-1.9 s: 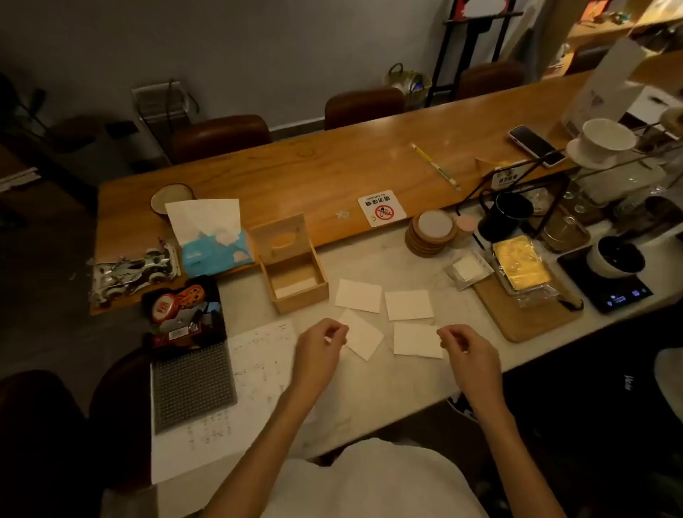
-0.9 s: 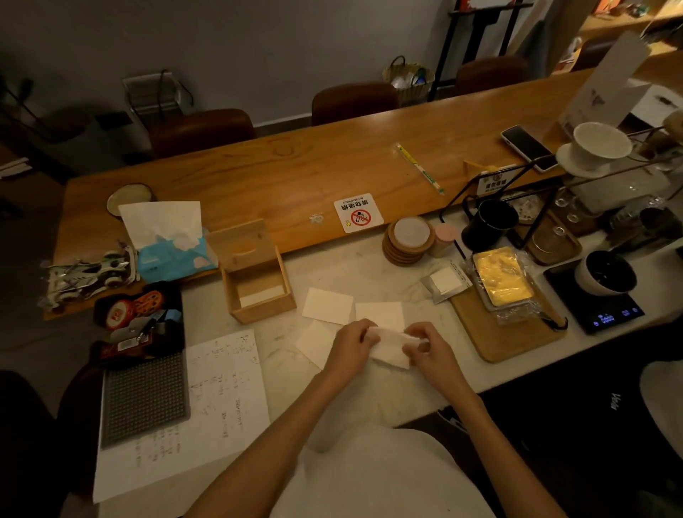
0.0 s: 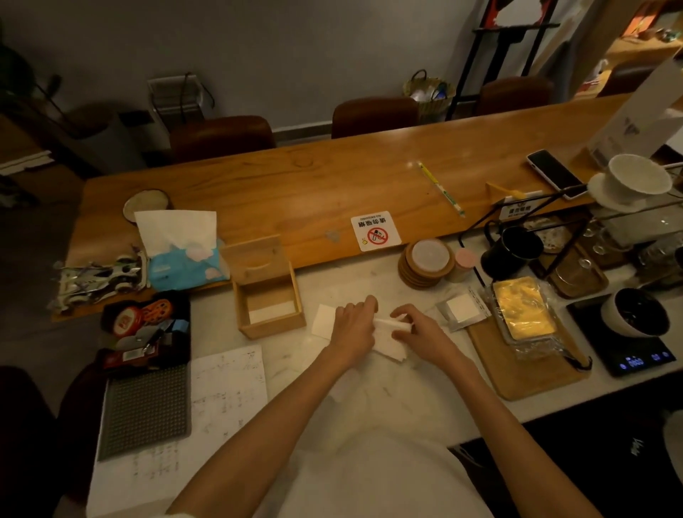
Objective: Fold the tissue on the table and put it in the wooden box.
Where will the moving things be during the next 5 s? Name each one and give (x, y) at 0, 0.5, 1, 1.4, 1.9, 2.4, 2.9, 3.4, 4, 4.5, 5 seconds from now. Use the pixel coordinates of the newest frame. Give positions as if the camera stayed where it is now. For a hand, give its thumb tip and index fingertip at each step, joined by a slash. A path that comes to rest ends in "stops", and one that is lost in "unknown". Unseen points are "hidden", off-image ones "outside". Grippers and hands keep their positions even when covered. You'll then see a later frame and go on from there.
white folded tissue: (388, 337) (352, 323) (342, 330) (348, 329) (331, 378) (318, 368) (335, 375) (332, 366) (333, 380) (330, 376) (336, 356)
left hand: (365, 325)/(373, 311) (346, 302)/(352, 300) (335, 307)/(342, 299) (339, 313)/(347, 298) (325, 374)/(318, 344) (311, 375)/(300, 364) (312, 384)/(309, 367) (316, 384)/(310, 356) (323, 384)/(311, 359) (314, 381)/(315, 364) (288, 370)/(283, 354)
right hand: (397, 334)/(393, 319) (364, 312)/(361, 302) (349, 325)/(353, 310) (356, 324)/(360, 315) (345, 377)/(347, 360) (342, 362)/(333, 353) (349, 375)/(350, 344) (346, 378)/(351, 343) (343, 380)/(352, 341) (344, 373)/(337, 356) (343, 347)/(337, 338)

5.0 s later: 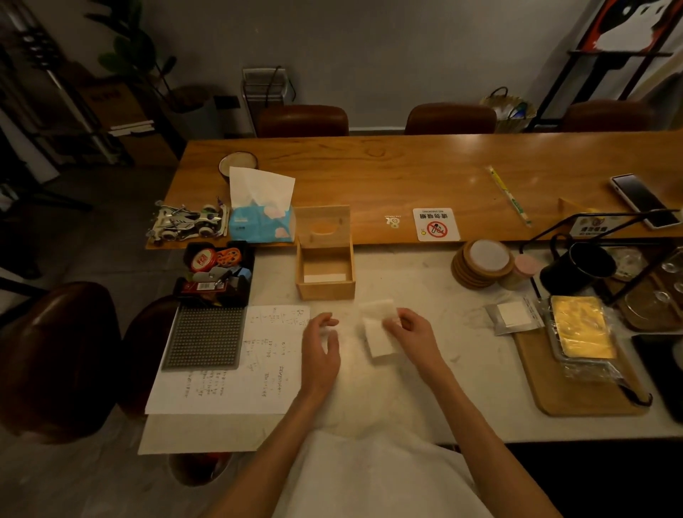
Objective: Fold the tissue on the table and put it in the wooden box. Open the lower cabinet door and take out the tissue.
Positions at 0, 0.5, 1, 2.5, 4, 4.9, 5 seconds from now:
white folded tissue: (380, 328) (340, 228) (320, 271) hidden (323, 274) hidden hidden
left hand: (334, 330)/(332, 314) (304, 266)/(301, 257) (298, 275)/(300, 261) (299, 277)/(289, 259) (291, 258)/(287, 250) (294, 426)/(279, 392) (291, 425)/(276, 392)
right hand: (388, 320)/(384, 313) (348, 229)/(345, 216) (324, 268)/(322, 263) (326, 268)/(305, 264) (362, 248)/(364, 249) (343, 420)/(360, 379) (343, 418)/(358, 378)

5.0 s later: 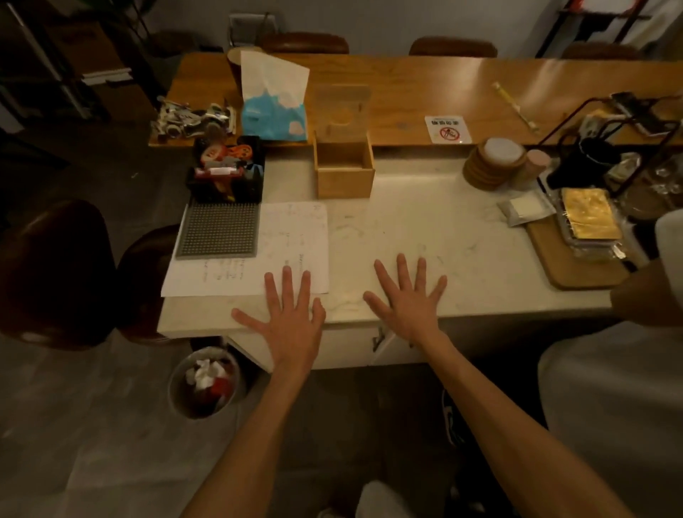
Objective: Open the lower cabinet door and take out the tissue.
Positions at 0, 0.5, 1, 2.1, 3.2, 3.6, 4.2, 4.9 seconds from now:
white cabinet door: (331, 348) (331, 348) (324, 362) (238, 447) (256, 453) (319, 468) (324, 384) (304, 372)
thick stack of white tissues: hidden hidden hidden (274, 332) (281, 339) (376, 415) (432, 421) (335, 403)
left hand: (317, 302)/(301, 271) (305, 306)/(304, 299) (329, 354)/(314, 332) (242, 406)/(225, 382) (252, 402)/(234, 384) (332, 483)/(317, 451) (397, 370)/(354, 348) (287, 408)/(303, 380)
right hand: (369, 293)/(381, 261) (387, 295)/(390, 295) (374, 345)/(369, 346) (296, 320)/(295, 316) (285, 333)/(277, 334) (371, 418)/(372, 382) (426, 418)/(439, 396) (329, 410)/(333, 378)

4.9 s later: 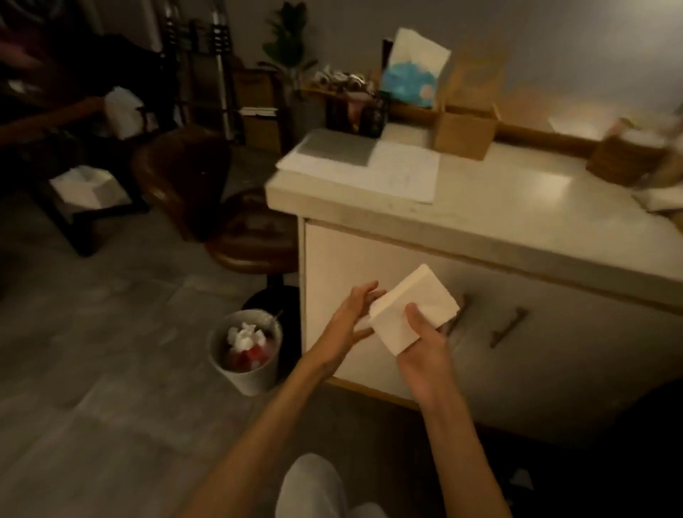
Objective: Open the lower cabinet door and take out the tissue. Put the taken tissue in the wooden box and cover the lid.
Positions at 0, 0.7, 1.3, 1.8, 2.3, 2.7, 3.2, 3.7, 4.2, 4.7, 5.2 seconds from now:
wooden tissue box with hinged lid: (466, 123) (466, 123) (466, 123) (466, 123) (466, 123) (466, 123) (466, 123) (466, 123) (466, 123) (459, 130) (455, 136)
thick stack of white tissues: (414, 309) (457, 88) (454, 120) (439, 153) (438, 164) (442, 161) (443, 156) (452, 150) (531, 113) (517, 119) (477, 93)
left hand: (364, 286)/(380, 284) (447, 78)/(453, 34) (435, 121)/(446, 108) (422, 153)/(431, 132) (424, 160)/(418, 141) (427, 154)/(428, 141) (426, 153)/(428, 140) (441, 137)/(450, 130) (436, 92)/(430, 108) (441, 112)/(437, 105) (435, 123)/(432, 111)
right hand: (408, 307)/(414, 291) (458, 121)/(476, 94) (471, 125)/(482, 114) (454, 159)/(465, 148) (445, 176)/(465, 156) (455, 165)/(465, 151) (461, 158)/(468, 143) (457, 157)/(465, 132) (536, 90)/(527, 116) (522, 93)/(507, 123) (482, 83)/(475, 84)

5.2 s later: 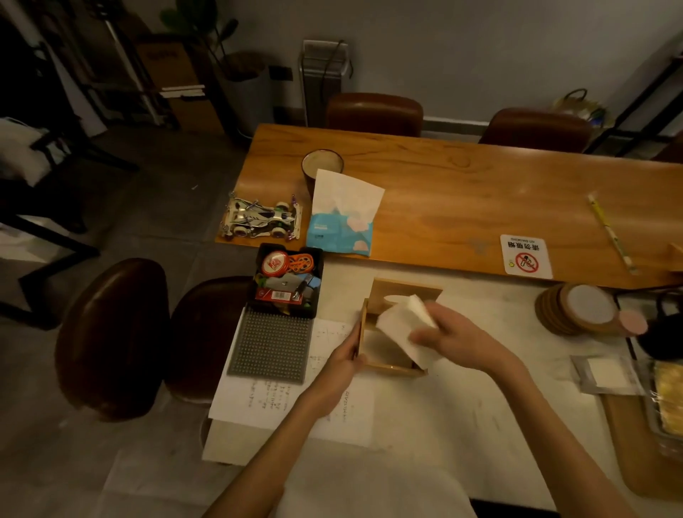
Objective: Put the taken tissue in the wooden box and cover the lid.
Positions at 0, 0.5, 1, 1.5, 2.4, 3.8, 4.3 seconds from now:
thick stack of white tissues: (409, 330) (390, 347) stops
left hand: (368, 354)/(365, 317) (365, 360)/(361, 326) (366, 357)/(363, 325) (364, 360)/(362, 328) (366, 357)/(363, 344) (361, 357)/(367, 338) (361, 353)/(371, 334)
right hand: (411, 333)/(407, 311) (383, 350)/(379, 332) (387, 344)/(383, 328) (388, 349)/(374, 327) (417, 359)/(413, 341) (420, 361)/(414, 348) (415, 359)/(414, 336)

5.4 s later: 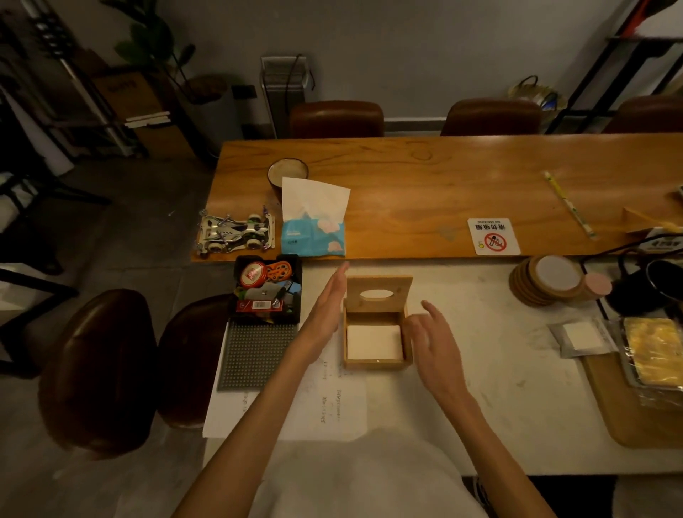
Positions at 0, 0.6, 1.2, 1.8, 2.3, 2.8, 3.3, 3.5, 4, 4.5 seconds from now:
thick stack of white tissues: (375, 342) (375, 342) (375, 342) (375, 342) (377, 335) (377, 330) (376, 324) stops
left hand: (340, 271)/(351, 262) (364, 356)/(340, 300) (358, 359)/(347, 312) (361, 358)/(349, 314) (369, 336)/(372, 329) (368, 326)/(373, 324) (363, 321)/(365, 322) (360, 322)/(361, 324) (363, 324)/(366, 318) (360, 324)/(362, 322)
right hand: (415, 317)/(398, 320) (389, 343)/(427, 288) (369, 322)/(374, 328) (380, 323)/(382, 322) (390, 339)/(392, 339) (384, 331)/(385, 326) (383, 325)/(386, 324) (382, 324)/(384, 321) (387, 325)/(388, 322) (390, 327)/(390, 325)

